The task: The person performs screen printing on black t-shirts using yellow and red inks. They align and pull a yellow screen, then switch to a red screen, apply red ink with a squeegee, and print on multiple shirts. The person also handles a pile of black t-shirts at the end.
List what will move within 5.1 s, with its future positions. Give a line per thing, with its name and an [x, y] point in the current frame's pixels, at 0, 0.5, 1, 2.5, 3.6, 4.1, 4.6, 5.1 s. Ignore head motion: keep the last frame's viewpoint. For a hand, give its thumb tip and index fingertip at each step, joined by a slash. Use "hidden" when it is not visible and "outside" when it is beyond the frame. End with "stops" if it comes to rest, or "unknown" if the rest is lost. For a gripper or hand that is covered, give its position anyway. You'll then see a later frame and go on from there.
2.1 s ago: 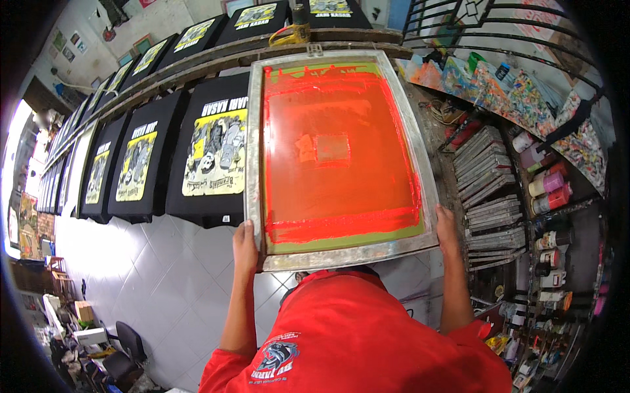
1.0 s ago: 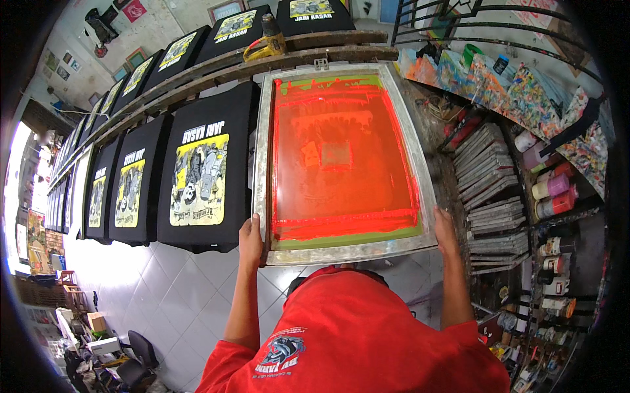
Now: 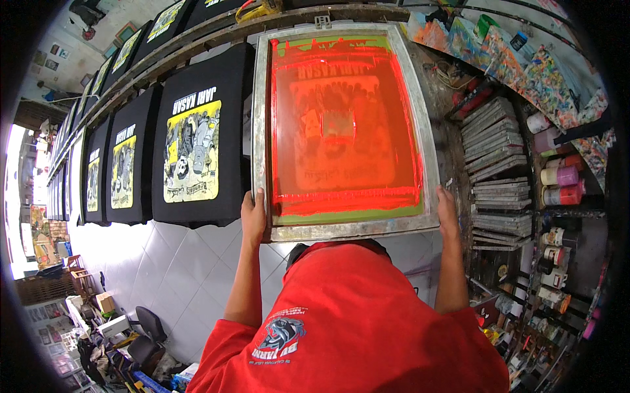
cup of red ink: hidden hidden hidden [476, 317] [474, 318] [480, 317] [467, 329] [462, 331]
purple ink spatula: hidden hidden hidden [431, 356] [431, 356] [431, 356] [433, 353] [429, 382]
left hand: [258, 189]/[260, 195] [259, 190]/[262, 195] [245, 213]/[252, 209] unknown
right hand: [439, 187]/[432, 186] [438, 187]/[434, 185] [455, 201]/[441, 200] [352, 359]/[346, 356] [389, 363]/[387, 365] [404, 357]/[407, 359] [407, 355]/[408, 355] [398, 388]/[399, 385]

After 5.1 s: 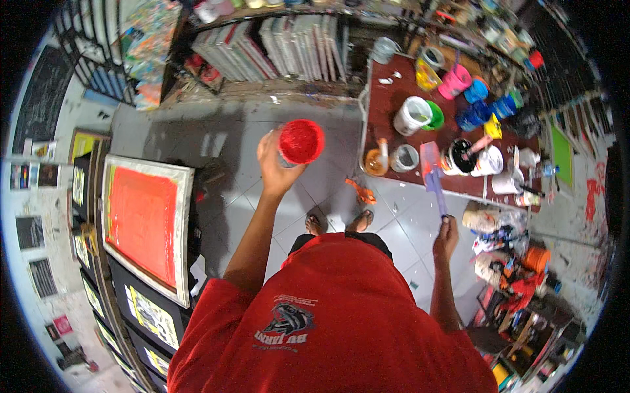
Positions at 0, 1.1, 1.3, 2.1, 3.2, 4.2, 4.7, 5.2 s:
cup of red ink: [299, 143] [159, 201] [155, 200] [134, 214] [131, 267] [131, 300] [134, 306] [139, 318]
purple ink spatula: [434, 180] [155, 201] [145, 196] [177, 199] [148, 231] [122, 181] [124, 201] [124, 227]
left hand: [306, 159]/[283, 131] [178, 199]/[139, 186] [173, 200]/[132, 191] [154, 209]/[111, 212] [153, 257]/[133, 261] [153, 292]/[145, 302] [155, 296]/[147, 307] [158, 307]/[152, 318]
right hand: [444, 220]/[442, 216] [180, 194]/[178, 183] [175, 196]/[178, 182] [218, 183]/[222, 185] [165, 218]/[171, 220] [126, 171]/[131, 167] [137, 196]/[136, 193] [140, 225]/[141, 223]

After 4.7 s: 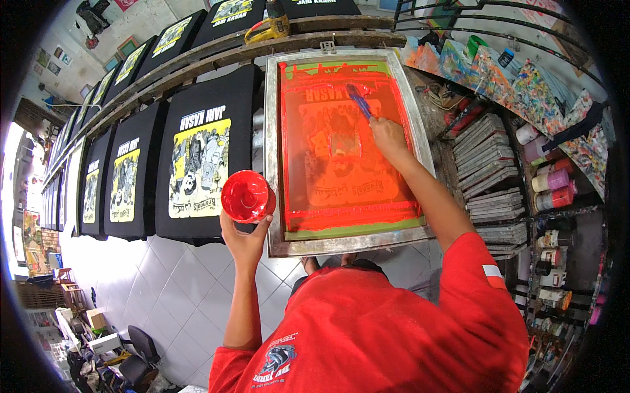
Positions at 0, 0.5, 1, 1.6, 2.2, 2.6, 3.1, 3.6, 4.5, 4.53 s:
cup of red ink: [247, 197] [231, 207] [233, 194] [272, 150] [267, 150] [265, 155] [269, 153] [262, 136] [255, 142] [254, 142]
purple ink spatula: [361, 103] [327, 107] [317, 95] [317, 149] [308, 159] [308, 162] [324, 159] [313, 152] [323, 103] [321, 104]
left hand: [270, 216]/[240, 199] [255, 223]/[225, 208] [253, 214]/[224, 197] [273, 169]/[250, 136] [274, 174]/[249, 136] [276, 181]/[248, 139] [265, 171]/[243, 132] [268, 156]/[236, 119] [271, 161]/[242, 140] [270, 161]/[240, 142]
right hand: [375, 126]/[376, 124] [335, 133]/[336, 133] [339, 103]/[340, 108] [362, 167]/[360, 160] [350, 158]/[345, 158] [361, 162]/[352, 168] [377, 168]/[376, 161] [362, 159]/[356, 166] [343, 118]/[342, 116] [339, 123]/[338, 120]

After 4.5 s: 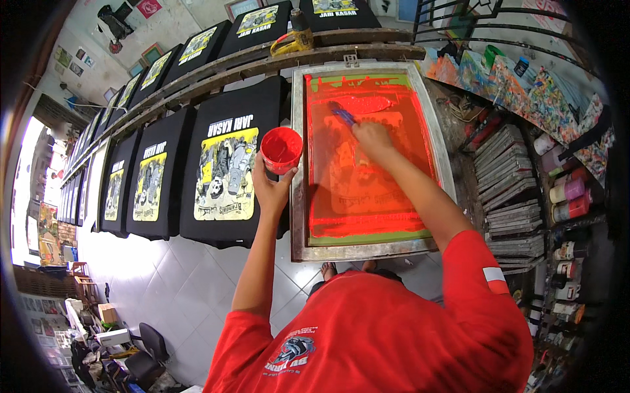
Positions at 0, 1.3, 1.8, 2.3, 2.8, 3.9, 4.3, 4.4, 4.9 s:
cup of red ink: [282, 150] [255, 167] [252, 169] [259, 166] [254, 174] [250, 174] [266, 166] [275, 164] [397, 196]
purple ink spatula: [345, 116] [354, 113] [349, 115] [405, 114] [382, 110] [404, 116] [423, 118] [431, 121] [445, 246]
left hand: [296, 169]/[268, 150] [274, 184]/[245, 166] [272, 185]/[241, 168] [276, 184]/[245, 165] [274, 191]/[243, 173] [269, 190]/[239, 172] [284, 184]/[258, 162] [291, 183]/[265, 160] [379, 212]/[371, 172]
right hand: [362, 134]/[361, 131] [360, 131]/[363, 134] [368, 146]/[369, 145] [411, 134]/[413, 133] [385, 119]/[388, 122] [415, 129]/[418, 130] [438, 118]/[441, 125] [450, 126]/[450, 132] [466, 272]/[464, 273]

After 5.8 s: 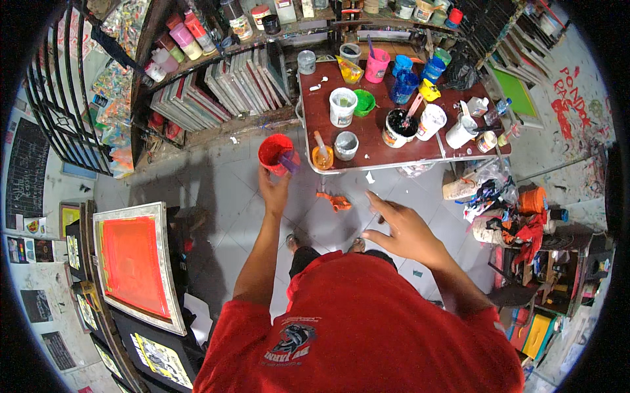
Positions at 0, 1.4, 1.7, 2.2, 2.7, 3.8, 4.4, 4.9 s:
cup of red ink: [277, 155] [318, 85] stops
purple ink spatula: [288, 164] [321, 99] [321, 99] hidden hidden hidden hidden hidden
left hand: [292, 171]/[270, 153] [312, 116]/[293, 103] [285, 129]/[270, 125] [266, 182]/[253, 179] [316, 230]/[317, 219] [473, 147]/[476, 143] [523, 61]/[521, 54] outside
right hand: [365, 237]/[370, 190] [392, 296]/[402, 294] [407, 298]/[416, 293] [395, 307]/[399, 307] [414, 305]/[417, 303] [507, 235]/[501, 237] [504, 226]/[499, 228] [500, 241]/[497, 244]

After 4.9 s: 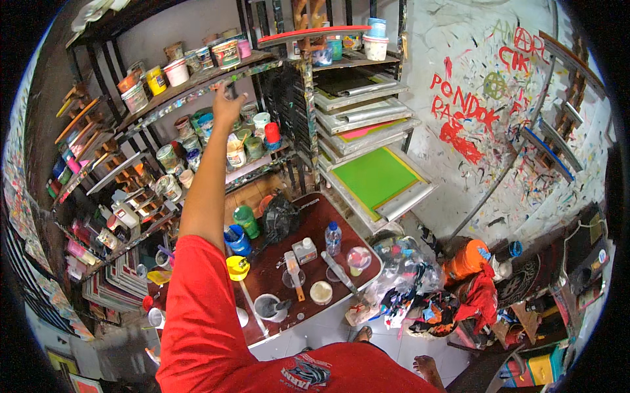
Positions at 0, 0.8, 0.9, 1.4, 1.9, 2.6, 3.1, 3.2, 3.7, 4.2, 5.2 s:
aluminium squeegee with red blade: [313, 35] [315, 34] [307, 33] [312, 28] [304, 22] outside outside outside hidden hidden hidden
left hand: [246, 92]/[230, 80] [271, 48]/[265, 38] [264, 48]/[261, 42] [265, 44]/[264, 35] [241, 56]/[240, 43] outside/[227, 389] outside outside outside unknown
right hand: [417, 358]/[415, 360] [440, 360]/[436, 362] [441, 356]/[437, 359] [437, 358]/[433, 360] [448, 313]/[446, 316] [265, 366]/[243, 342] outside outside outside [85, 387]/[82, 378] unknown

